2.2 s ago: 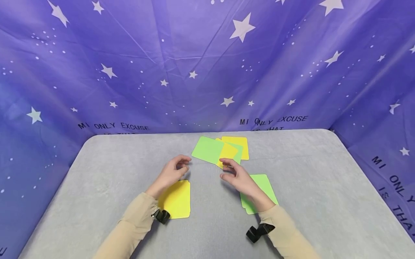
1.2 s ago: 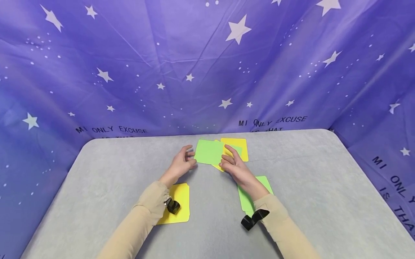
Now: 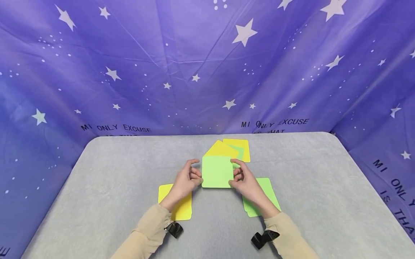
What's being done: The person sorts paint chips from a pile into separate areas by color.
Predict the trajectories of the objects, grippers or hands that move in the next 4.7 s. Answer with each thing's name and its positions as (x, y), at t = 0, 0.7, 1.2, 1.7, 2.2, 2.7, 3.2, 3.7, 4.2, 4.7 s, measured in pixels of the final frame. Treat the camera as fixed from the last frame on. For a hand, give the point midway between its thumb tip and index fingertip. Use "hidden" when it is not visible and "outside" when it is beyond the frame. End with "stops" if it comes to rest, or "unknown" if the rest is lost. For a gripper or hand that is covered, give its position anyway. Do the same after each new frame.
green paint chip: (217, 171) (228, 178) (239, 183) (251, 187) (253, 193) stops
left hand: (203, 171) (216, 178) (227, 181) (238, 186) (240, 192) (237, 191) (232, 181) (219, 163) (213, 150) (214, 152)
right hand: (232, 172) (245, 179) (256, 183) (266, 188) (272, 191) (270, 191) (253, 179) (242, 169) (239, 161) (239, 161)

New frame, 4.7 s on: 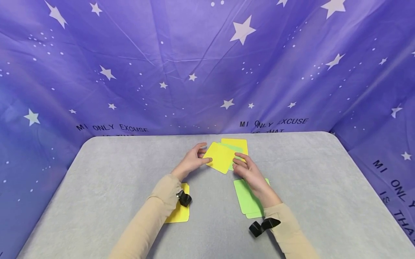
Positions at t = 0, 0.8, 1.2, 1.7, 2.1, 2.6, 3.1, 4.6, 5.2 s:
yellow paint chip: (220, 158) (220, 166) (220, 170) (214, 176) (207, 178) (196, 182) (186, 187) (169, 188) (169, 188)
left hand: (212, 152) (211, 163) (210, 168) (203, 173) (196, 177) (186, 182) (176, 189) (155, 194) (177, 187)
right hand: (238, 161) (237, 167) (239, 169) (233, 172) (226, 177) (216, 182) (206, 187) (203, 197) (225, 186)

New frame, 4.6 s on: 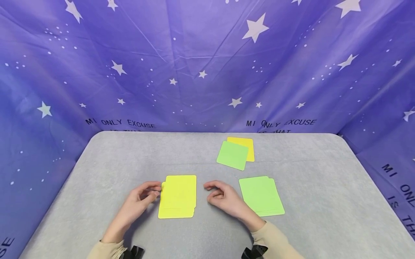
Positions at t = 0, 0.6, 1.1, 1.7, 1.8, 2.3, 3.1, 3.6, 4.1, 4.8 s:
green paint chip: (233, 155) (233, 155) (233, 155) (236, 155) (236, 155) (238, 157) (241, 164) (241, 172) (249, 182) (262, 191)
left hand: (162, 189) (183, 183) (209, 167) (225, 152) (227, 152) (229, 153) (228, 161) (228, 169) (236, 179) (250, 187)
right hand: (209, 194) (230, 184) (244, 172) (254, 158) (253, 157) (257, 157) (261, 163) (258, 170) (265, 181) (278, 188)

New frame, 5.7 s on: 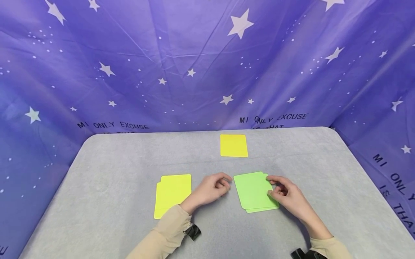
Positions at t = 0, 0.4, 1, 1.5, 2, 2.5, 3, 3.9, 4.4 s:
yellow paint chip: (233, 145) (233, 145) (233, 145) (233, 145) (233, 145) (234, 145) (233, 151) (224, 167) (212, 172)
left hand: (233, 186) (232, 181) (225, 167) (218, 151) (222, 146) (224, 147) (222, 152) (212, 163) (201, 169)
right hand: (272, 185) (265, 179) (254, 167) (250, 154) (250, 148) (250, 148) (247, 157) (241, 167) (230, 171)

